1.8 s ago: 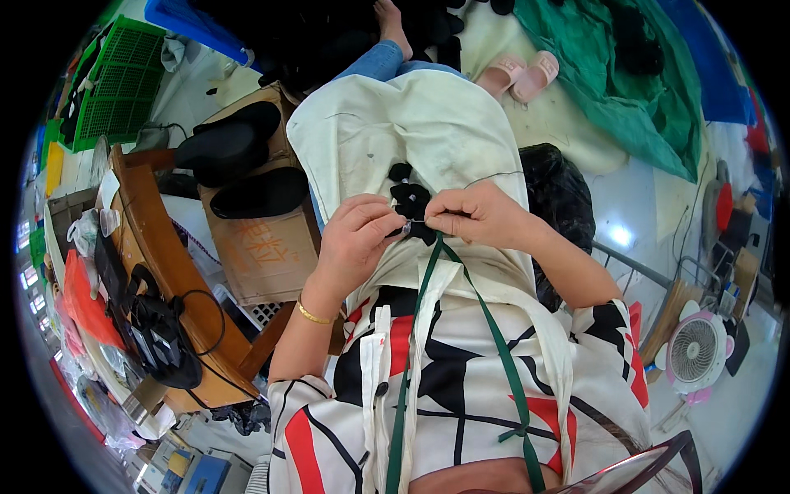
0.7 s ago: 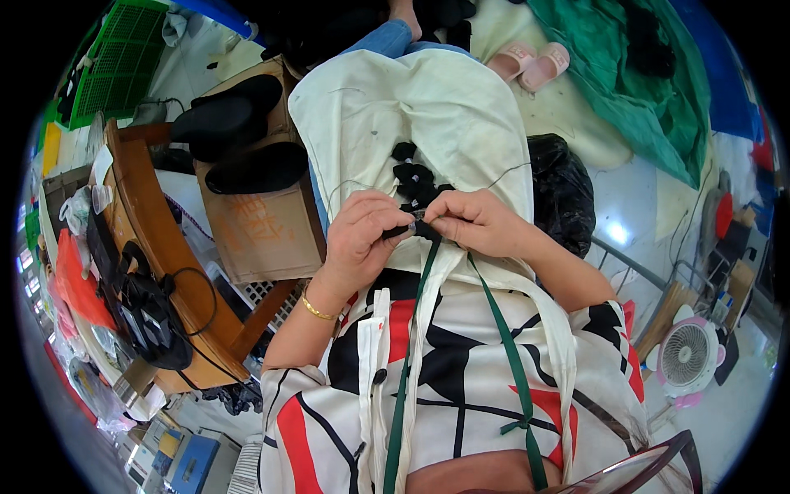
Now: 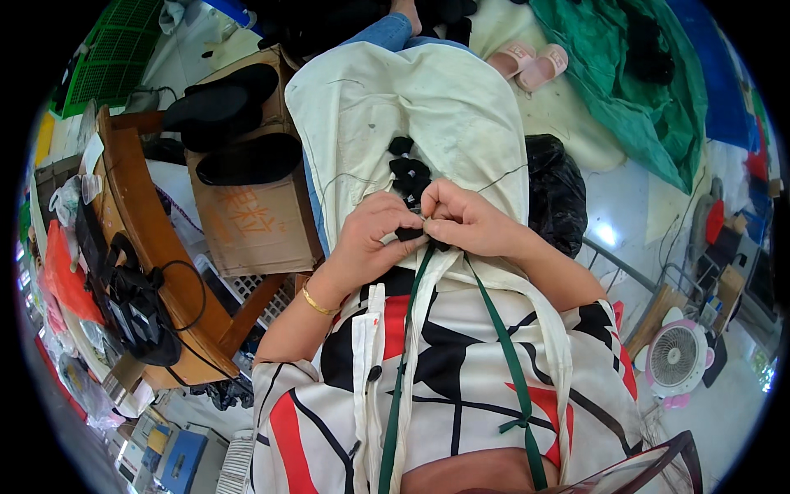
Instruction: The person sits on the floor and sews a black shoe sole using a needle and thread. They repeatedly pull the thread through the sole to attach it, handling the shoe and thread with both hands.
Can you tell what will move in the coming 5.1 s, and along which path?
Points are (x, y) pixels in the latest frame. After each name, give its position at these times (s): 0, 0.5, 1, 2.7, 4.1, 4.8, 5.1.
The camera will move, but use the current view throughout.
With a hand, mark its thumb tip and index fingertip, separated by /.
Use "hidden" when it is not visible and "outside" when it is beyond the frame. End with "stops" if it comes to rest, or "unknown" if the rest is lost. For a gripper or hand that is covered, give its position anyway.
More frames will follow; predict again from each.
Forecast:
black fabric shoe: (249, 161) (249, 161) (249, 161) (298, 177) (351, 169) stops
black bow with silver center: (415, 231) (404, 222) (368, 180) (373, 162) hidden hidden hidden
needle with black thread: (423, 220) (414, 214) (639, 128) (400, 147) (376, 168) (382, 175) (380, 176)
left hand: (417, 238)/(417, 223) (408, 229)/(415, 211) (359, 187)/(361, 172) (304, 186)/(296, 189) (361, 167)/(356, 161) (363, 173)/(363, 162) (362, 172)/(364, 161)
right hand: (428, 228)/(428, 217) (422, 244)/(417, 237) (673, 139)/(670, 142) (402, 159)/(393, 157) (391, 178)/(390, 176) stops

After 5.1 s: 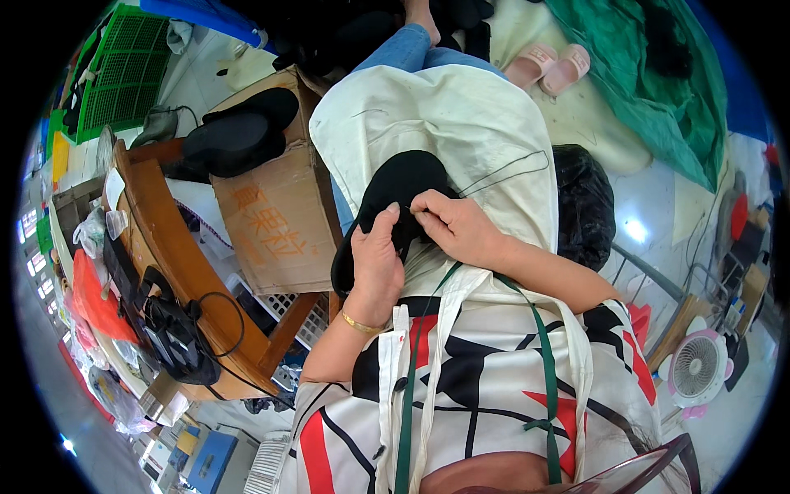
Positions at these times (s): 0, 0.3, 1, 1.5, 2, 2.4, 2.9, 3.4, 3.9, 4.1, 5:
black fabric shoe: (383, 206) (381, 211) (403, 206) (438, 166) (442, 170) (441, 172) (438, 169) stops
black bow with silver center: hidden hidden hidden (437, 204) (437, 204) (436, 203) (441, 206) (442, 205) (454, 208) stops
needle with black thread: (411, 210) (399, 199) (456, 176) (712, 175) (714, 203) (558, 167) (451, 204) (451, 203) (459, 207) stops
left hand: (393, 206)/(394, 194) (407, 214)/(409, 203) (422, 210)/(419, 200) (442, 205)/(432, 191) (449, 204)/(435, 192) (431, 197)/(435, 201) (431, 198)/(437, 203) (433, 198)/(439, 202) (451, 209)/(450, 206) stops
right hand: (422, 217)/(421, 210) (416, 204)/(420, 201) (466, 163)/(467, 163) (733, 180)/(730, 180) (722, 198)/(719, 198) (565, 173)/(558, 163) (470, 214)/(464, 208) (470, 213)/(464, 206) (469, 213)/(468, 215) (469, 211)/(470, 216) (469, 215)/(467, 205)

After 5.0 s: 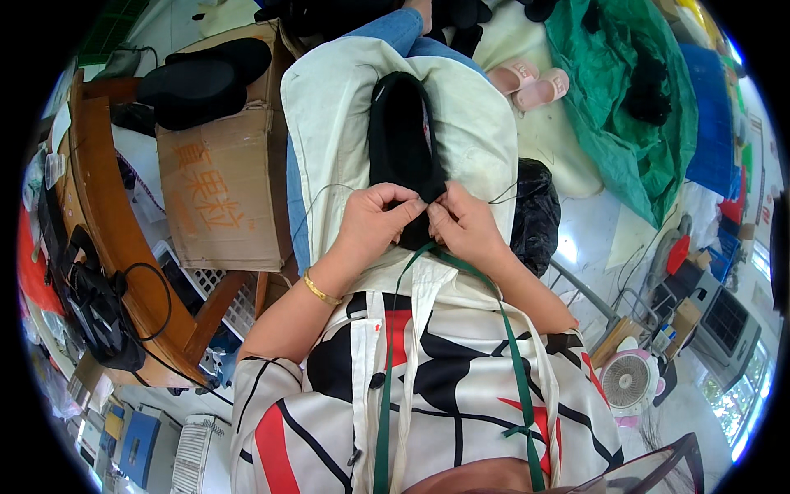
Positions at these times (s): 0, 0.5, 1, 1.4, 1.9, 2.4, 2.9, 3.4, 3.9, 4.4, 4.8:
black fabric shoe: (404, 156) (406, 153) (388, 165) (387, 159) (392, 172) (389, 170) (385, 168) (383, 166) (382, 166) (384, 158) (371, 191)
black bow with silver center: (422, 201) (422, 197) (393, 203) (392, 217) (391, 236) (382, 233) stops
needle with black thread: (427, 204) (418, 182) (412, 189) (406, 214) (675, 232) (550, 182) (390, 218) (385, 217) (383, 218) (363, 212) (359, 164)
left hand: (420, 205)/(418, 202) (419, 202)/(416, 201) (389, 208)/(387, 202) (389, 227)/(389, 217) (383, 238)/(385, 231) stops
right hand: (432, 212)/(430, 201) (445, 191)/(426, 168) (424, 193)/(420, 186) (427, 209)/(427, 213) (698, 235)/(695, 238) (566, 172)/(567, 161) (409, 226)/(403, 217) (399, 219)/(394, 214) (394, 218)/(398, 207) (379, 212)/(385, 208) (364, 166)/(366, 167)

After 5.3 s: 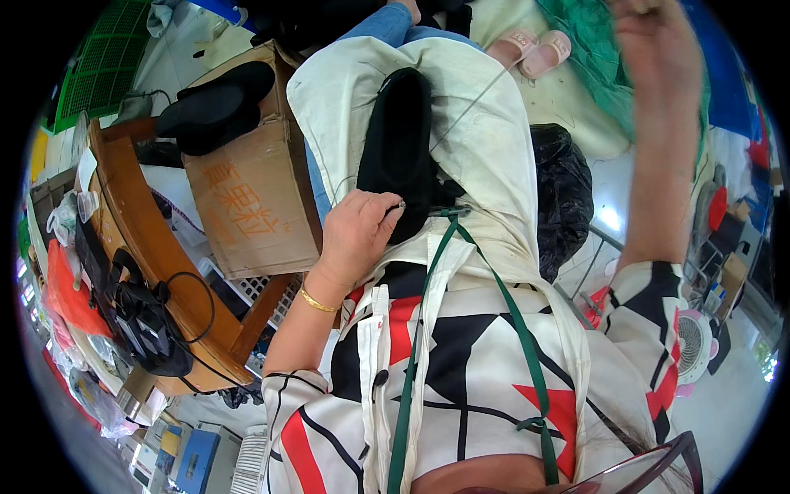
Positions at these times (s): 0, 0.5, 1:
needle with black thread: (621, 9) (639, 12) (404, 201)
right hand: outside (617, 11)/outside (422, 204)/(419, 199)

